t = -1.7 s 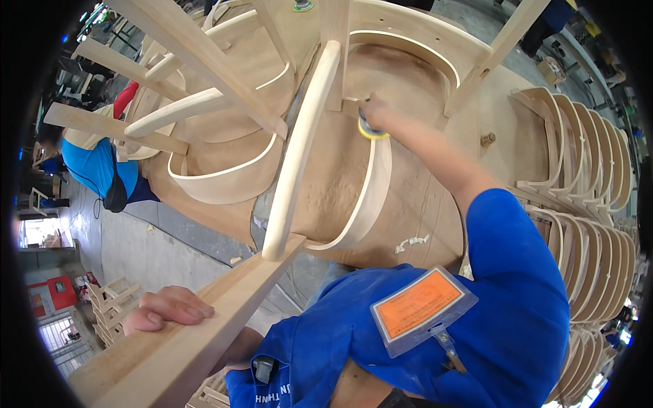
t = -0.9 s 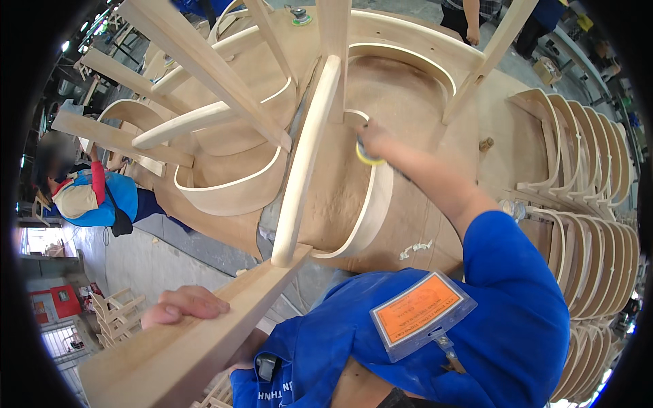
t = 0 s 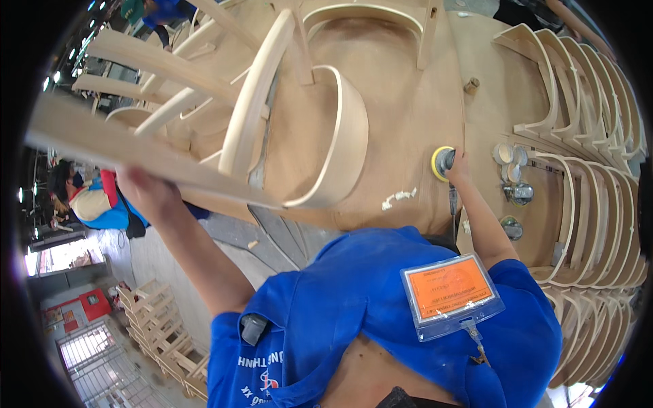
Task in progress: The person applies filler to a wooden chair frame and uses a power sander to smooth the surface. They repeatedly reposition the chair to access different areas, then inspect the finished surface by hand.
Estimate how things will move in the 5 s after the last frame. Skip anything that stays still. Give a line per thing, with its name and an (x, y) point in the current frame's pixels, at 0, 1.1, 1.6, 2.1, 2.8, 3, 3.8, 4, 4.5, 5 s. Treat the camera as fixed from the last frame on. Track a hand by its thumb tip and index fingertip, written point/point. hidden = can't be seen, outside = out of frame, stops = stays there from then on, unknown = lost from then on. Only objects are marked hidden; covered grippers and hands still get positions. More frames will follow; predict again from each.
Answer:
wooden chair frame with curved backrest: (255, 97) (294, 116) (298, 95) (337, 99) (328, 83) (326, 74) (324, 67) (329, 67) (329, 63) (323, 71)
power sander with yellow pad: (445, 163) (443, 165) (443, 165) (440, 163) (453, 176) (406, 211) (414, 163) (425, 150) (411, 206) (397, 149)
left hand: (123, 172)/(138, 131) outside outside outside outside outside outside outside outside (242, 45)/(229, 31)
right hand: (447, 171)/(455, 148) (401, 158)/(406, 152) (389, 154)/(378, 158) (428, 174)/(441, 155) (447, 191)/(464, 165) (404, 229)/(404, 205) (410, 168)/(422, 130) (417, 155)/(424, 120) (401, 221)/(409, 187) (395, 155)/(409, 124)

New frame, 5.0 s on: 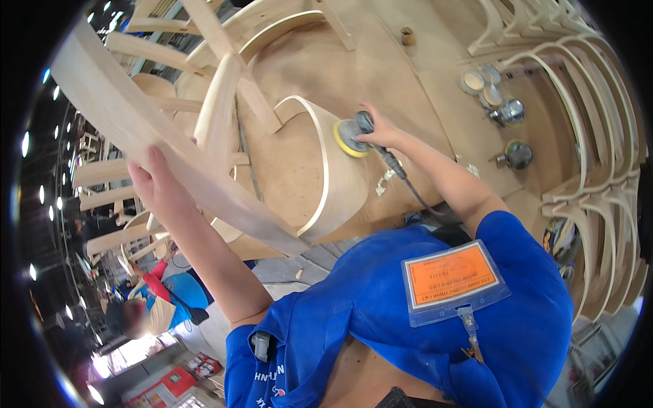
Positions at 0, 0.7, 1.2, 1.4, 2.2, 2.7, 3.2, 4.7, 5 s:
wooden chair frame with curved backrest: (219, 122) (237, 183) (247, 193) (256, 189) (251, 188) (259, 208) (197, 246) (151, 243) (150, 280)
power sander with yellow pad: (355, 135) (413, 118) (407, 118) stops
left hand: (150, 148)/(146, 137) (251, 305)/(232, 280) (265, 302)/(272, 290) (293, 287)/(306, 294) (253, 183)/(239, 172) (270, 237)/(260, 222) (221, 245)/(206, 222) (150, 242)/(155, 217) (112, 306)/(106, 259)
right hand: (360, 141)/(358, 106) (418, 125)/(414, 101) (351, 201)/(336, 188) (350, 200)/(339, 186) (347, 197)/(333, 179) (363, 130)/(368, 133) (314, 21)/outside unknown

